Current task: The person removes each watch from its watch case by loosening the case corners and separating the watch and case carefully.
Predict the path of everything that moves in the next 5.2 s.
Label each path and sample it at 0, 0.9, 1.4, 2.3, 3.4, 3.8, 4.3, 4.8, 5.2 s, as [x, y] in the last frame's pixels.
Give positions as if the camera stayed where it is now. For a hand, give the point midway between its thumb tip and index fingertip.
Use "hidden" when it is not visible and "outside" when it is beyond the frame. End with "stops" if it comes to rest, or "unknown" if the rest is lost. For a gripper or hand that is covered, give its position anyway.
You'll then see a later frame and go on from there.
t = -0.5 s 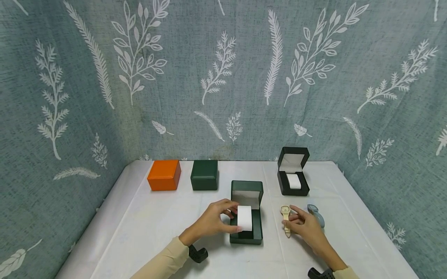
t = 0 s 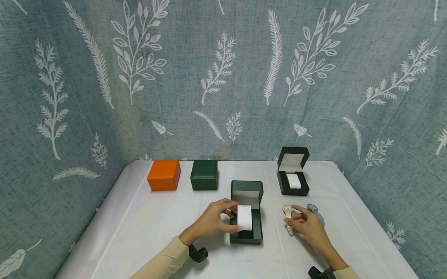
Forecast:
right hand: [282, 211] [285, 213] [286, 211] [269, 209] [250, 216] stops

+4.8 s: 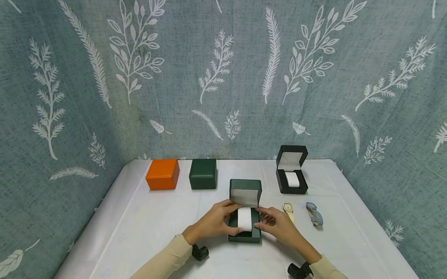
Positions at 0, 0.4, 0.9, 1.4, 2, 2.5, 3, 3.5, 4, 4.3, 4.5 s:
green watch box: [245, 212] [245, 212] [245, 212] [245, 212] [245, 212] [245, 206] [248, 190] [253, 174] [254, 172] stops
white watch cushion: [244, 219] [245, 220] [244, 221] [245, 221] [244, 220] [244, 214] [248, 198] [253, 183] [255, 179] stops
left hand: [238, 217] [238, 216] [237, 217] [231, 215] [225, 220] [226, 214] [230, 197] [235, 182] [239, 178] stops
right hand: [249, 216] [249, 216] [249, 216] [251, 216] [251, 224] [250, 218] [253, 202] [256, 186] [258, 182] stops

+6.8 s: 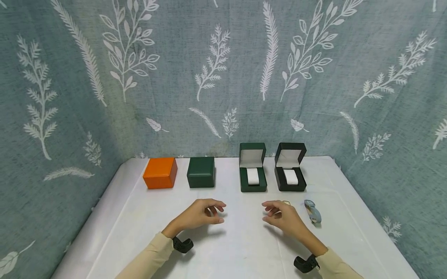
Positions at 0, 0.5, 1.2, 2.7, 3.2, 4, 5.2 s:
green watch box: [201, 172] [201, 172] [201, 172] [201, 172] [201, 172] [203, 176] [222, 196]
left hand: [219, 212] [207, 196] [181, 172] [186, 166] [187, 167] [188, 170] [204, 191]
right hand: [256, 211] [249, 207] [224, 191] [206, 179] [206, 179] [208, 181] [228, 205]

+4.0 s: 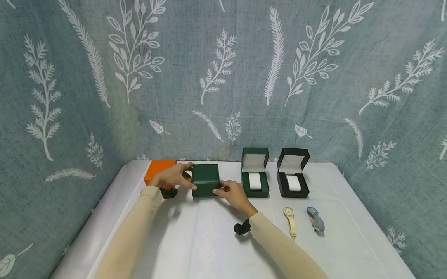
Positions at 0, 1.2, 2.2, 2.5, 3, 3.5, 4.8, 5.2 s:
green watch box: [205, 180] [224, 200] [238, 224] stops
left hand: [190, 174] [206, 195] [220, 217] [222, 219] [220, 218] [218, 220] [219, 223] [220, 224]
right hand: [210, 185] [230, 210] [244, 233] [245, 234] [246, 234] [246, 220] [241, 220] [242, 216]

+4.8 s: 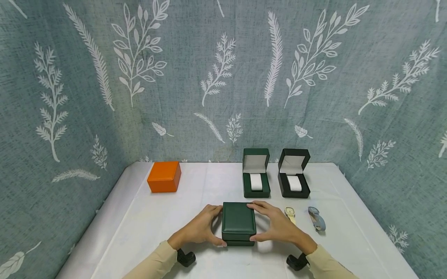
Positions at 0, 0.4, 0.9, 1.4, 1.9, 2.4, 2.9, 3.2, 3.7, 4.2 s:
right hand: [242, 219] [243, 215] [244, 209] [244, 199] [245, 193] [247, 192] [248, 202] [247, 212] [244, 221] [244, 222]

